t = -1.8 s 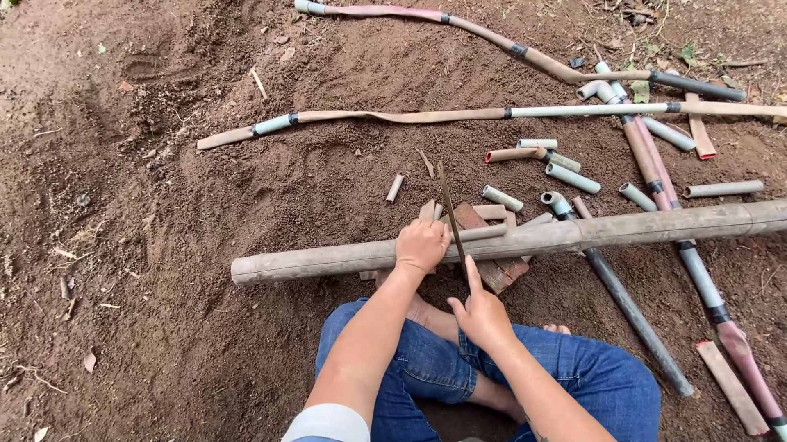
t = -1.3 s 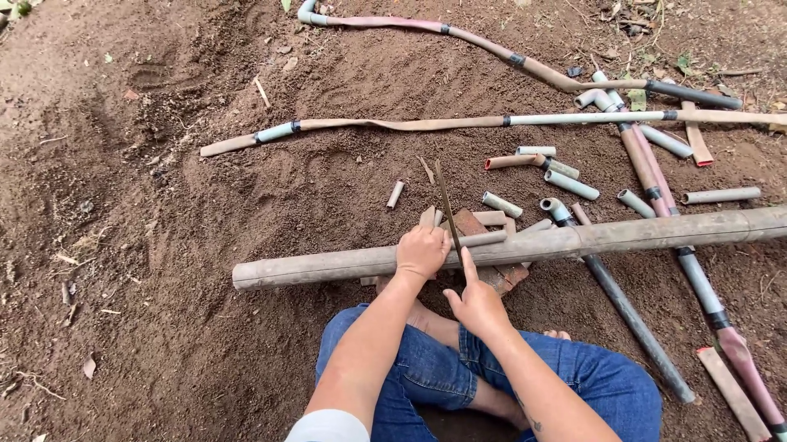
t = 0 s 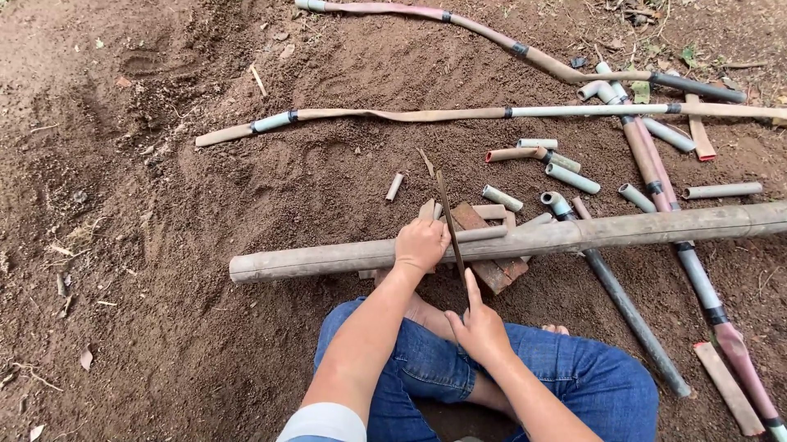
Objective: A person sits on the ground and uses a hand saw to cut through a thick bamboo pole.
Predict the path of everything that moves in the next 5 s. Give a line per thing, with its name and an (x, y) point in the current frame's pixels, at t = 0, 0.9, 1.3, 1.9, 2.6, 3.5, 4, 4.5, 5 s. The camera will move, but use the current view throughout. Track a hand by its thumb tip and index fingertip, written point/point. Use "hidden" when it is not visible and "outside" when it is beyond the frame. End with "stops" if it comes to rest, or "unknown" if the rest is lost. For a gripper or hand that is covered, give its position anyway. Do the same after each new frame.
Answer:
hand saw with black handle: (455, 243) (453, 228) (459, 254) (459, 257) (454, 245) (453, 242) (449, 226) (448, 230) (458, 252)
right hand: (450, 313)/(469, 272) (451, 292)/(469, 251) (454, 319)/(474, 278) (451, 326)/(475, 281) (450, 309)/(468, 267) (450, 308)/(468, 266) (444, 295)/(464, 253) (444, 295)/(467, 254) (455, 308)/(471, 267)

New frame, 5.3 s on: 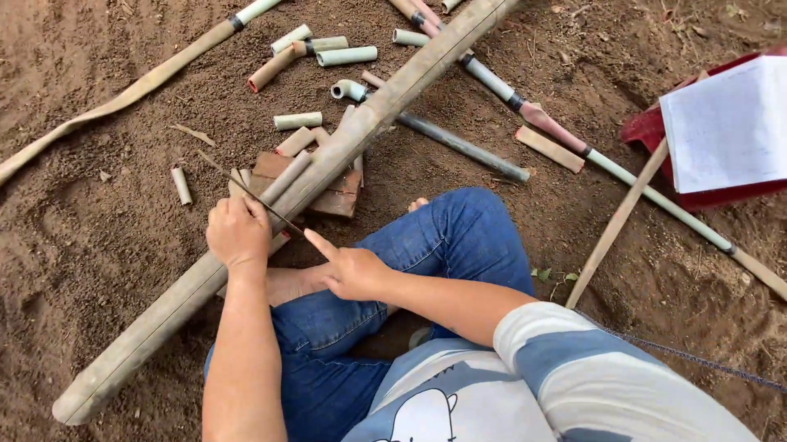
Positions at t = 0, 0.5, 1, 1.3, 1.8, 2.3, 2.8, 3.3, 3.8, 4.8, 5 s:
hand saw with black handle: (277, 215) (268, 224) (274, 225) (279, 218) (275, 223) (286, 231) (249, 212) (284, 229) (285, 232) (287, 228) (258, 211)
short thin grey pipe: (273, 193) (265, 199) (270, 209) (260, 213) (261, 213) (263, 211) (262, 209) (258, 207) (255, 207) (259, 206) (268, 209)
left hand: (248, 200)/(245, 209) (240, 207)/(238, 218) (264, 230)/(251, 225) (251, 235)/(241, 224) (252, 231)/(243, 223) (265, 222)/(254, 219) (258, 219)/(255, 222) (251, 217)/(250, 221) (254, 219)/(246, 214) (255, 219)/(251, 214) (262, 219)/(257, 213)
right hand: (326, 276)/(311, 228) (314, 278)/(296, 228) (317, 279)/(306, 233) (328, 272)/(314, 228) (327, 265)/(308, 232) (341, 275)/(318, 243) (314, 255)/(286, 223) (341, 269)/(317, 240) (345, 280)/(320, 246) (346, 266)/(322, 236) (320, 245)/(295, 219)

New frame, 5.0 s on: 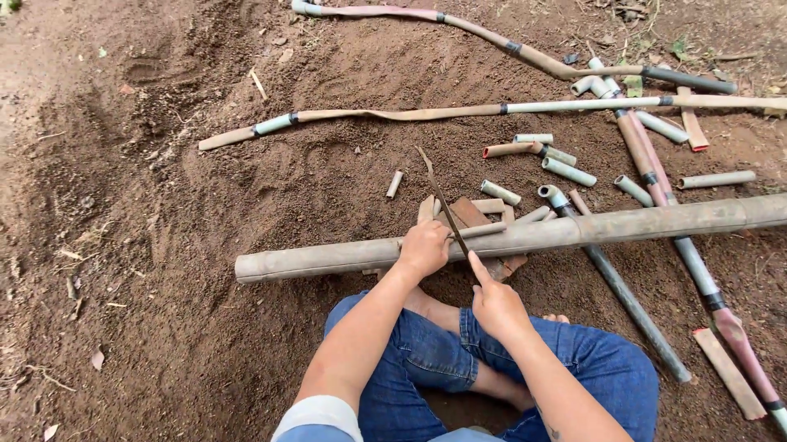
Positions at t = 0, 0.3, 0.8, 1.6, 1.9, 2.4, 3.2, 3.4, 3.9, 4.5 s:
hand saw with black handle: (456, 231) (465, 250) (454, 233) (470, 264) (471, 268) (468, 256) (457, 247) (456, 247) (460, 252) (457, 256)
left hand: (449, 238)/(447, 232) (448, 237)/(447, 231) (446, 240)/(446, 234) (449, 238)/(445, 236) (450, 240)/(447, 236) (453, 245)/(450, 243) (443, 234)/(441, 228) (443, 234)/(440, 227) (444, 223)/(436, 228) (440, 221)/(431, 227)
right hand: (484, 285)/(477, 254) (489, 310)/(484, 274) (479, 291)/(474, 259) (488, 330)/(491, 288) (492, 330)/(490, 290) (490, 311)/(486, 278) (475, 301)/(472, 265) (472, 301)/(472, 265) (462, 299)/(469, 267) (474, 299)/(465, 280)

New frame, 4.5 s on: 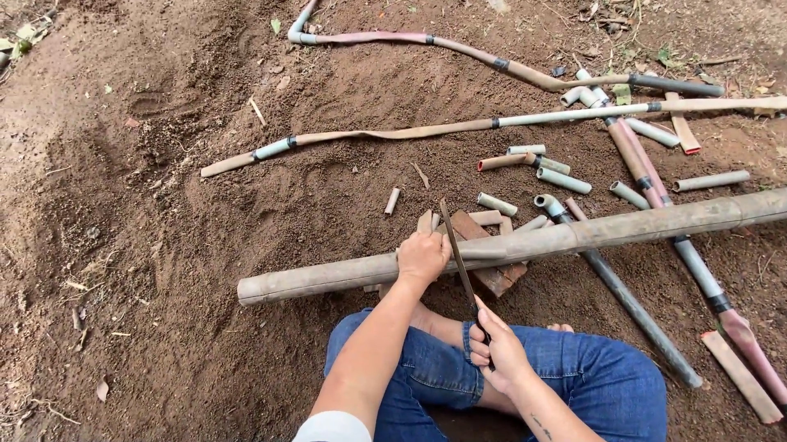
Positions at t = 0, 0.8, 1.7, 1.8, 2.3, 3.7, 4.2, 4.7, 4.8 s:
hand saw with black handle: (462, 270) (468, 279) (463, 265) (455, 252) (462, 262) (455, 251) (453, 244) (456, 252) (454, 245)
right hand: (483, 313)/(473, 294) (492, 326)/(479, 307) (480, 295)/(471, 279) (474, 282)/(466, 267) (483, 300)/(472, 284) (473, 280)/(465, 268) (471, 275)/(462, 260) (475, 283)/(465, 267) (472, 277)/(462, 262)

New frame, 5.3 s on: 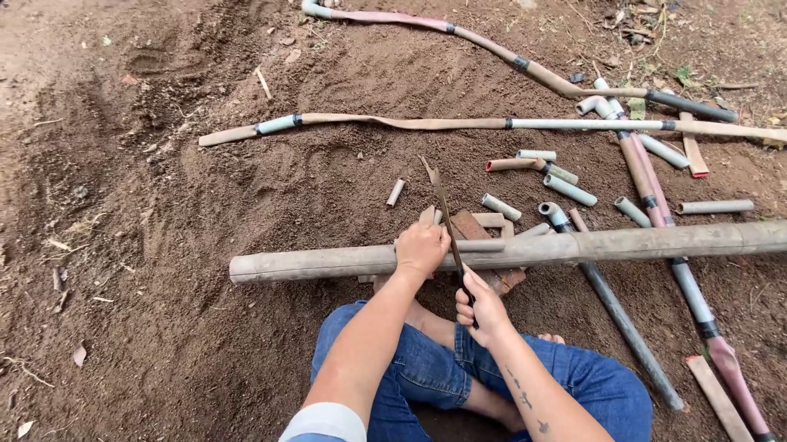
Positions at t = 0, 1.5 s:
hand saw with black handle: (455, 246) (467, 285)
right hand: (470, 275)/(464, 261) (480, 329)/(472, 309)

